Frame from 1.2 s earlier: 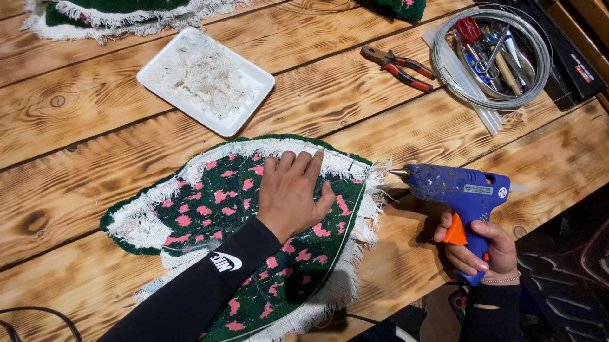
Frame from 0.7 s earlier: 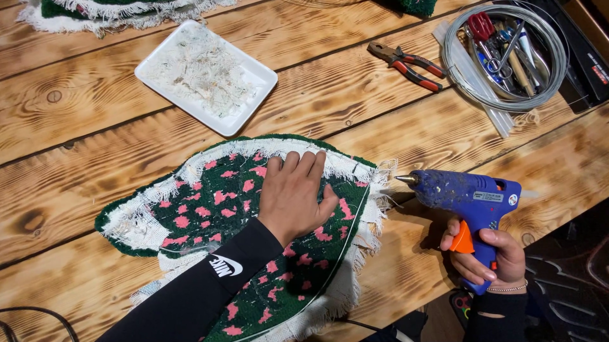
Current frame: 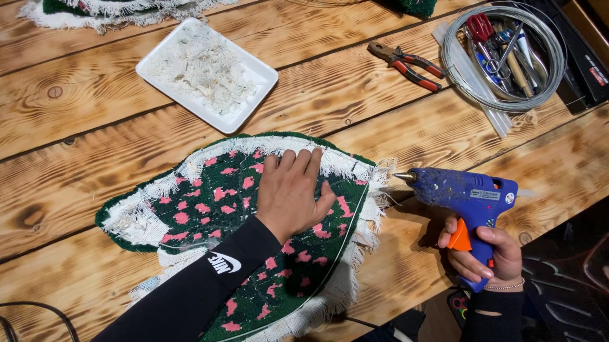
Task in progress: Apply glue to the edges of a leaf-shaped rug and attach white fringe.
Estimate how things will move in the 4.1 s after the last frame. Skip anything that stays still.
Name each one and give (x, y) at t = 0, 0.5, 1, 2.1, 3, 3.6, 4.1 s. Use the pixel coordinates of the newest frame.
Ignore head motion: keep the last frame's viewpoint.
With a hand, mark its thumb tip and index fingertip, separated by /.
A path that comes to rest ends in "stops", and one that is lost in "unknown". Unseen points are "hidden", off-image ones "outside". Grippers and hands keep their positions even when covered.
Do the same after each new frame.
left hand: (327, 187)/(316, 150) (326, 185)/(311, 147) (327, 187)/(319, 149) (327, 190)/(323, 152) (326, 192)/(329, 155) (327, 192)/(333, 154) (328, 193)/(333, 155)

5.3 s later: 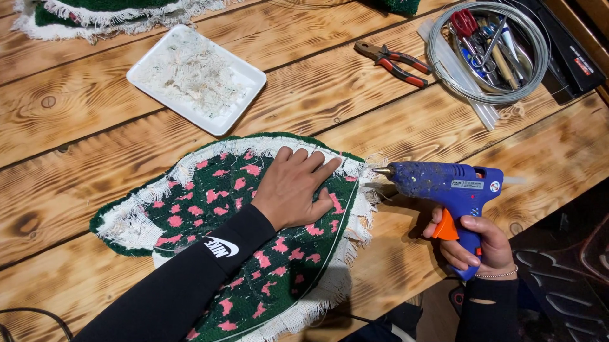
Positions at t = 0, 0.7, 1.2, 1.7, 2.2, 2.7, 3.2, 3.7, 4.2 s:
blue hot glue gun: (452, 189) (448, 194) (448, 193) (443, 186) (439, 183) (432, 178) (439, 172) (442, 164) (409, 135)
green and pink leaf-shaped rug with white fringe: (245, 226) (245, 226) (245, 226) (244, 226) (239, 211) (236, 209) (247, 204) (232, 206) (211, 232)
left hand: (324, 194)/(334, 157) (326, 192)/(337, 159) (327, 193)/(341, 161) (343, 223)/(314, 178) (332, 235)/(313, 179) (326, 229)/(312, 210) (310, 156)/(314, 112) (308, 173)/(327, 104) (247, 141)/(244, 116)
right hand: (468, 218)/(439, 218) (463, 222)/(436, 220) (461, 219)/(435, 218) (459, 212)/(435, 217) (456, 208)/(433, 212) (451, 203)/(429, 205) (456, 196)/(433, 205) (459, 190)/(433, 198) (432, 163)/(407, 170)

